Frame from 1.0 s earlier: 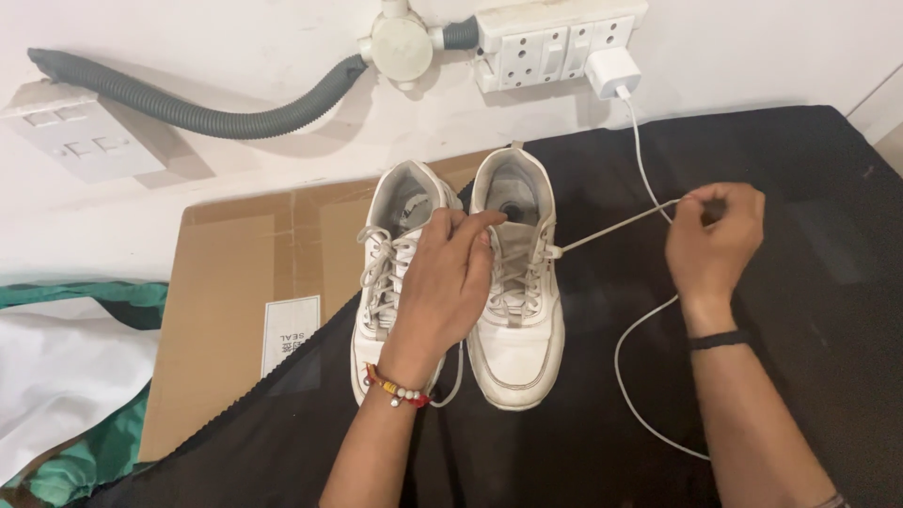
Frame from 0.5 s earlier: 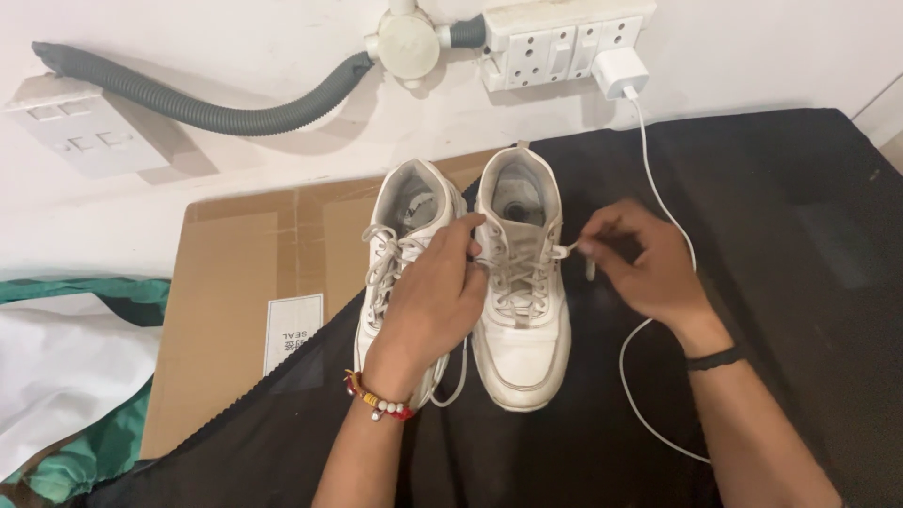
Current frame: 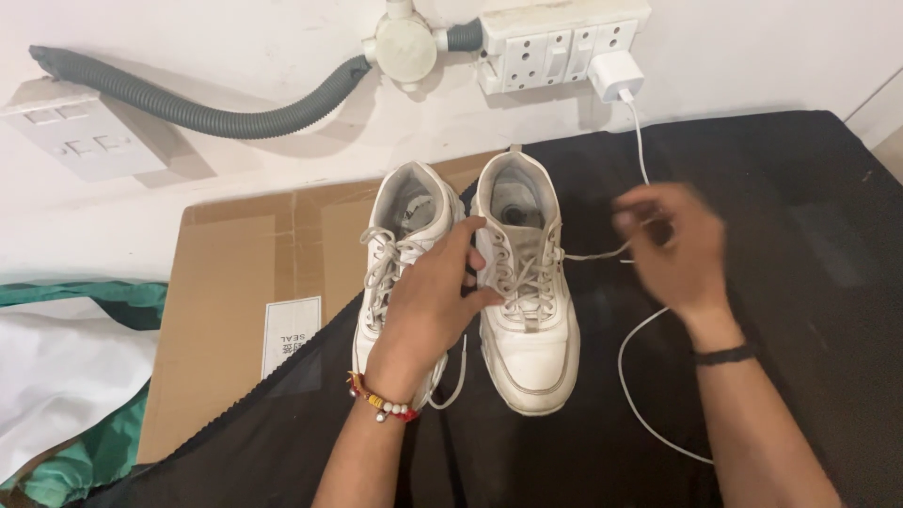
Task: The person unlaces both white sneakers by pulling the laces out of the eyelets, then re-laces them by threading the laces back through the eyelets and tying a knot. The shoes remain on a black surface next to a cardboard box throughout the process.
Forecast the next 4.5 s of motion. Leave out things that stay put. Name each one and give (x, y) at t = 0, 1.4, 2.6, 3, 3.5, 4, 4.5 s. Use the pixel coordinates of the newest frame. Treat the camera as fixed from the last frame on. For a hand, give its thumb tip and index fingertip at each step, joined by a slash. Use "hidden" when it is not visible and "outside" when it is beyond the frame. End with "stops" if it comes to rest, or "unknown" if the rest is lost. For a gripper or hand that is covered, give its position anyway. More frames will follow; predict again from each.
off-white shoelace: (556, 257) (531, 262) (548, 274) (598, 233) (587, 259) (544, 259) (520, 258)
left hand: (498, 303)/(481, 225) (490, 249)/(479, 246) (577, 297)/(564, 234) (562, 276)/(554, 271) (535, 285)/(514, 283) (517, 262)/(513, 216) (532, 272)/(490, 214)
right hand: (628, 219)/(627, 205) (583, 241)/(581, 245) (593, 280)/(581, 259) (717, 231)/(711, 182) (731, 183)/(725, 162) (569, 236)/(558, 219) (539, 228)/(524, 211)

